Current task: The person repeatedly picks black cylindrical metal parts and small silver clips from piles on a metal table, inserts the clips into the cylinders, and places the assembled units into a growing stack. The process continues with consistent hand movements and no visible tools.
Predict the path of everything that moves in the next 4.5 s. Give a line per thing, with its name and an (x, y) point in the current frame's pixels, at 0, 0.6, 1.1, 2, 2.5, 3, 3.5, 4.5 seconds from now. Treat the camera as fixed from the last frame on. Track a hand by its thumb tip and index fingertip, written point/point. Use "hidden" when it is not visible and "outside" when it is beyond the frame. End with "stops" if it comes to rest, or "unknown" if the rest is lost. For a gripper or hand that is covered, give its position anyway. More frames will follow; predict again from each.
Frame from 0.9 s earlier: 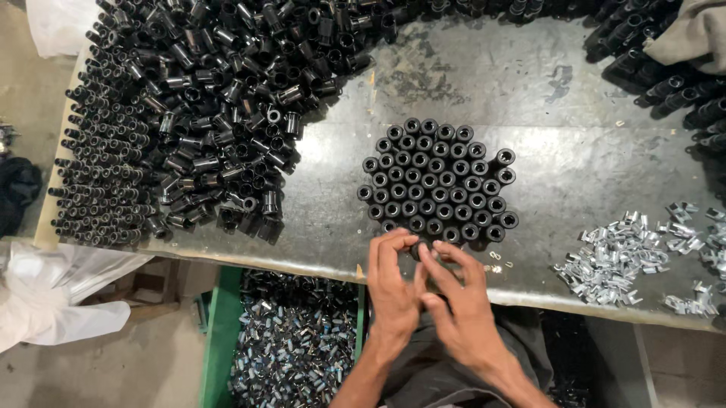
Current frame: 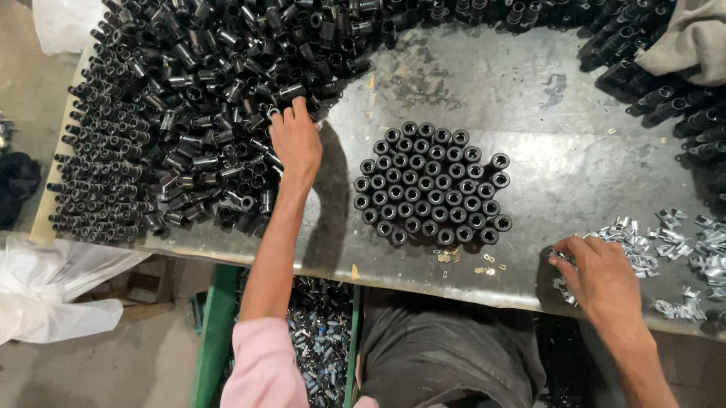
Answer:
black metal cylinder: (276, 114) (441, 226) (466, 239) (445, 237) (432, 242) (358, 151) (370, 152) (370, 152)
black metal cylinder: hidden hidden hidden hidden hidden hidden (326, 68) (435, 241)
small silver clip: (554, 255) (539, 237) (481, 235) (456, 242) hidden hidden hidden hidden
small silver clip: hidden hidden (557, 228) (557, 228) (557, 228) (560, 227) (559, 235) (446, 236)
left hand: (313, 124)/(304, 105) (445, 231)/(430, 209) (473, 256)/(467, 227) (441, 245)/(433, 229) (441, 250)/(428, 231) (370, 152)/(366, 140) (335, 89)/(337, 81) (427, 258)/(445, 228)
right hand: (553, 263)/(562, 249) (543, 231)/(551, 224) (486, 241)/(486, 226) (467, 249)/(462, 233) (434, 268)/(439, 237) (555, 225)/(565, 213) (555, 236)/(561, 225) (454, 255)/(447, 241)

